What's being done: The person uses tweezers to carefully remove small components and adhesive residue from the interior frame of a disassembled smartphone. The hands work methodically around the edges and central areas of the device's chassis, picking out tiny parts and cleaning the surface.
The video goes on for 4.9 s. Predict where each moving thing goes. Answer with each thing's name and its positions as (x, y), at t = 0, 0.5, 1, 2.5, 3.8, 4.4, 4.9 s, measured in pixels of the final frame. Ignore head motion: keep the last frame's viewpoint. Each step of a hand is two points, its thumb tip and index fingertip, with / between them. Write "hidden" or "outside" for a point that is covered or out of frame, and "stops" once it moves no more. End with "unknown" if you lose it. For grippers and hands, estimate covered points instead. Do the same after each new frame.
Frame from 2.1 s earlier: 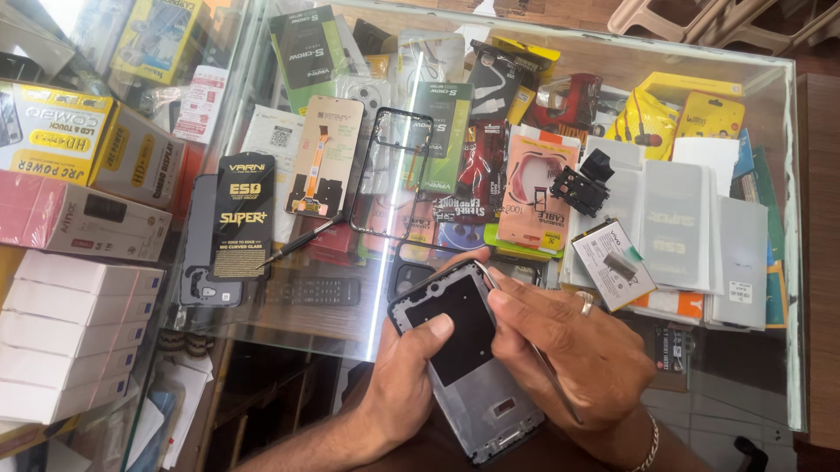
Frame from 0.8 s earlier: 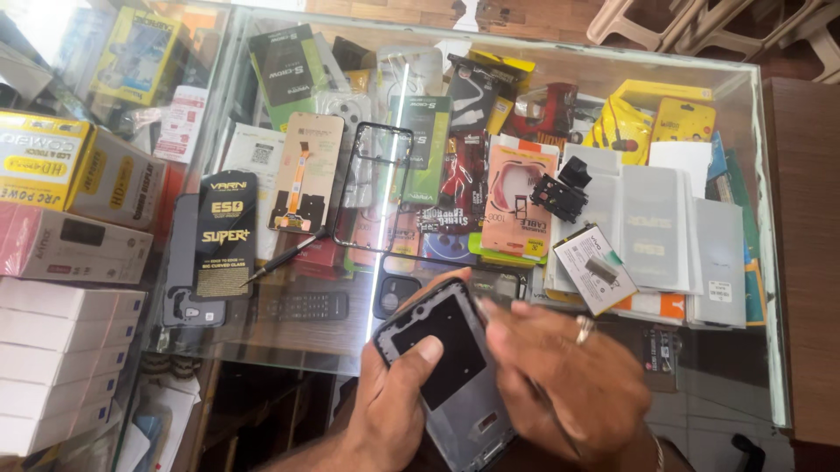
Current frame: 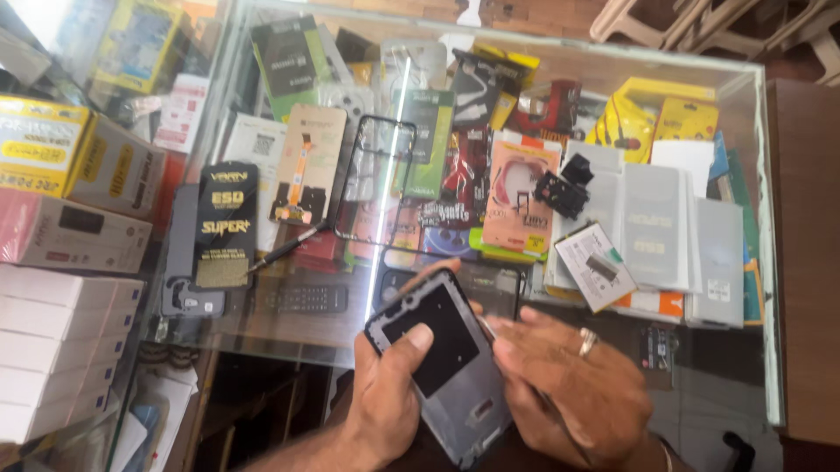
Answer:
metal tweezers: (538, 391) (535, 387) (543, 399) (534, 336) (540, 332) stops
left hand: (424, 334)/(446, 270) (423, 335)/(448, 267) (414, 326)/(443, 259) (414, 322)/(439, 247) (411, 325)/(438, 244) (408, 328)/(440, 245) (403, 327)/(442, 244)
right hand: (508, 349)/(507, 339) (509, 359)/(506, 340) (513, 369)/(515, 353) (498, 324)/(495, 299) (511, 314)/(520, 287) (535, 326)/(524, 262) (541, 337)/(528, 279)

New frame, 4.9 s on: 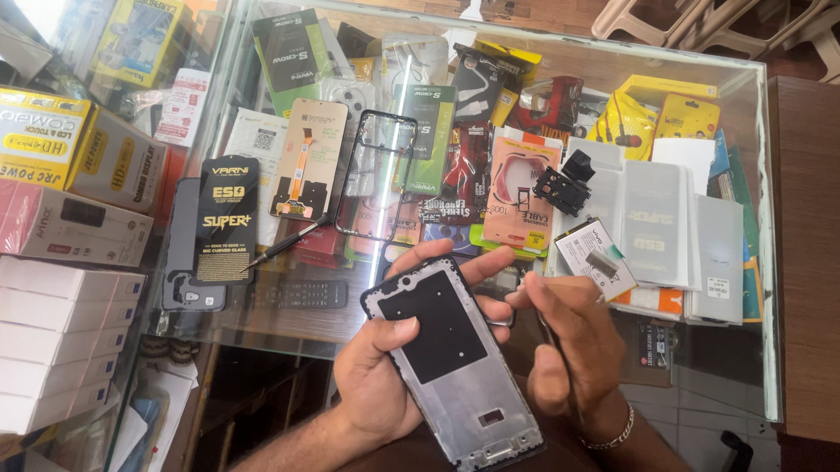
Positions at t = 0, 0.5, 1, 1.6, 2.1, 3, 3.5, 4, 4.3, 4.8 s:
metal tweezers: (549, 336) (559, 344) (570, 305) (588, 347) (573, 355) (531, 338) (525, 336) (539, 349) (531, 342) (534, 348)
left hand: (407, 323)/(447, 240) (416, 328)/(453, 247) (415, 324)/(452, 241) (417, 330)/(454, 245) (408, 294)/(455, 247) (402, 306)/(450, 255) (402, 308)/(450, 259) (400, 311)/(452, 261) stops
right hand: (546, 335)/(534, 277) (508, 306)/(518, 286) (511, 316)/(508, 286) (520, 317)/(527, 284) (537, 311)/(541, 278) (485, 302)/(481, 275) (478, 301)/(474, 280) (491, 307)/(487, 281) (481, 302)/(482, 272) (491, 307)/(491, 282)

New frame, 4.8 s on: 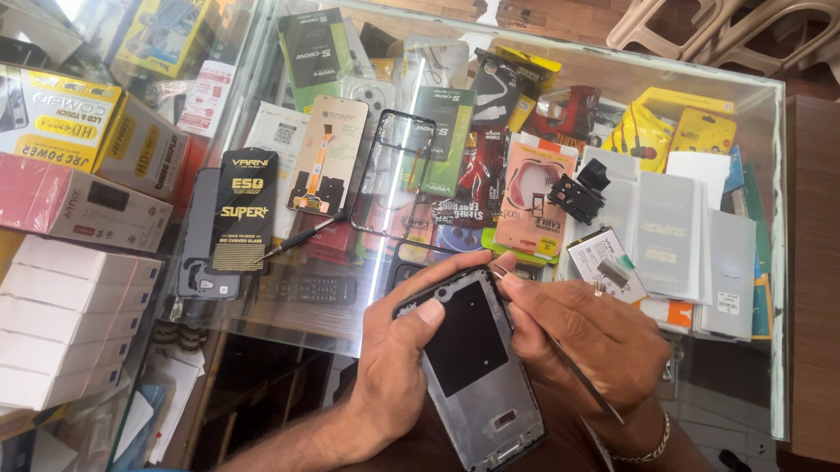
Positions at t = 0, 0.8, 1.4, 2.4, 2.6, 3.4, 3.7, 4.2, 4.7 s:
metal tweezers: (558, 346) (550, 350) (561, 363) (564, 349) (560, 351) (578, 388) (571, 383) (622, 340) (549, 314)
left hand: (432, 305)/(482, 258) (428, 311)/(473, 260) (436, 310)/(483, 260) (436, 313)/(479, 261) (443, 311)/(484, 260) (442, 316)/(483, 259) (444, 313)/(481, 259) (433, 313)/(484, 256) (446, 324)/(483, 256)
right hand: (516, 304)/(518, 278) (510, 308)/(511, 282) (516, 319)/(515, 291) (517, 311)/(515, 285) (518, 311)/(521, 286) (535, 348)/(533, 321) (536, 332)/(536, 314) (572, 275)/(557, 252) (491, 277)/(508, 274)

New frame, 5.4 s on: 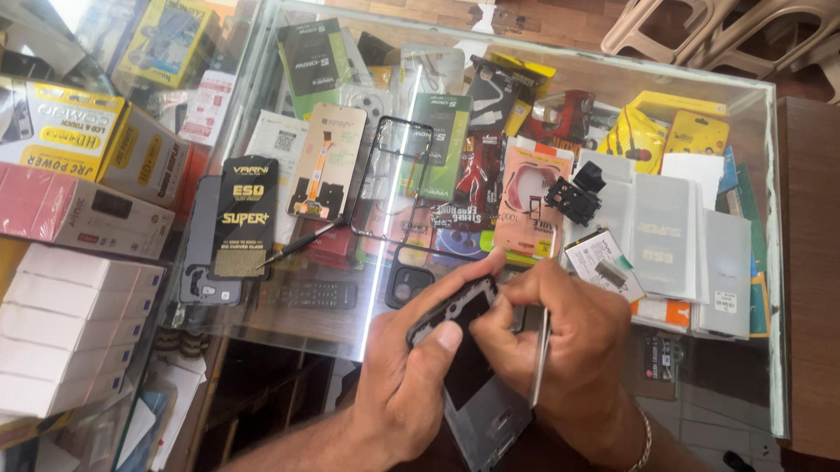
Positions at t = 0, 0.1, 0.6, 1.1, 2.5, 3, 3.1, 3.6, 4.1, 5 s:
metal tweezers: (543, 328) (547, 323) (559, 316) (555, 312) (538, 282) (571, 288) (582, 280) (613, 342) (561, 353) (574, 365)
left hand: (448, 324)/(483, 262) (450, 328)/(485, 262) (460, 334)/(492, 264) (465, 330)/(496, 261) (450, 307)/(485, 250) (451, 310)/(491, 252) (451, 308)/(490, 254) (452, 297)/(482, 244) (454, 305)/(492, 265) (457, 318)/(497, 270)
right hand: (496, 297)/(519, 299) (500, 284)/(521, 294) (504, 287)/(528, 297) (508, 282)/(536, 296) (493, 279)/(505, 261) (541, 256)/(542, 271) (531, 262)/(531, 260) (591, 308)/(561, 268) (518, 319)/(530, 297) (525, 310)/(534, 288)

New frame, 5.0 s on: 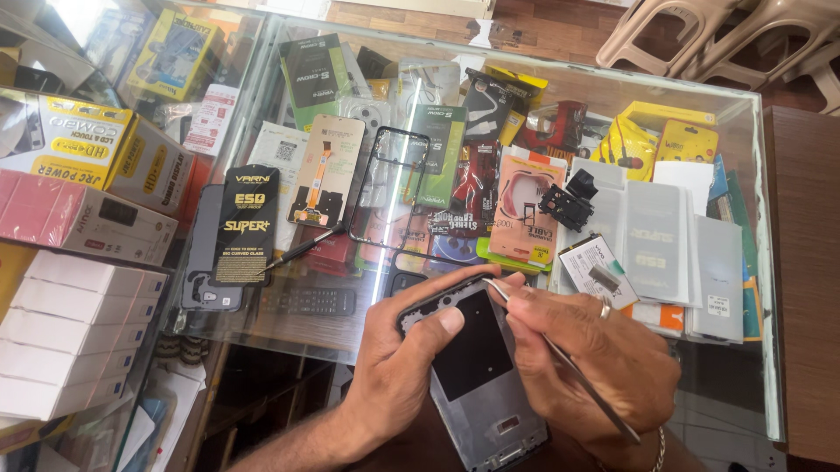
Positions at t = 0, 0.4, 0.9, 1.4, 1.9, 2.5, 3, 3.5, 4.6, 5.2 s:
metal tweezers: (562, 359) (558, 357) (555, 359) (567, 363) (561, 368) (561, 359) (562, 359) (581, 362) (565, 354) (574, 353)
right hand: (515, 307)/(522, 285) (514, 309)/(520, 290) (511, 312)/(518, 301) (529, 316)/(529, 299) (519, 318)/(526, 315) (518, 312)/(525, 302) (521, 317)/(525, 303) (535, 324)/(539, 308) (523, 314)/(529, 302) (532, 313)/(538, 306)

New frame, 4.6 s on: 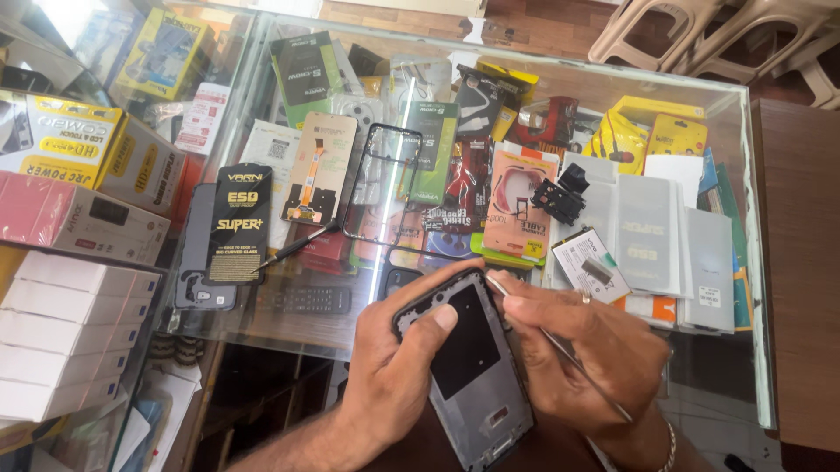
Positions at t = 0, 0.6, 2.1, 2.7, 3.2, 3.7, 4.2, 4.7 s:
smartphone chassis with black pad: (463, 370) (469, 369) (466, 376) (452, 364) (455, 366) (445, 368) stops
metal tweezers: (558, 346) (566, 344) (587, 380) (578, 407) (608, 306) (550, 279) (556, 293) (555, 296)
left hand: (447, 313)/(473, 268) (452, 315)/(478, 271) (445, 310)/(479, 265) (415, 297)/(454, 252) (426, 300)/(462, 253) (421, 306)/(454, 265) stops
right hand: (515, 307)/(521, 294) (525, 305)/(531, 298) (535, 341)/(539, 336) (543, 417)/(533, 408) (561, 280)/(553, 261) (502, 269)/(495, 256) (506, 273)/(503, 268) (495, 282)/(494, 269)

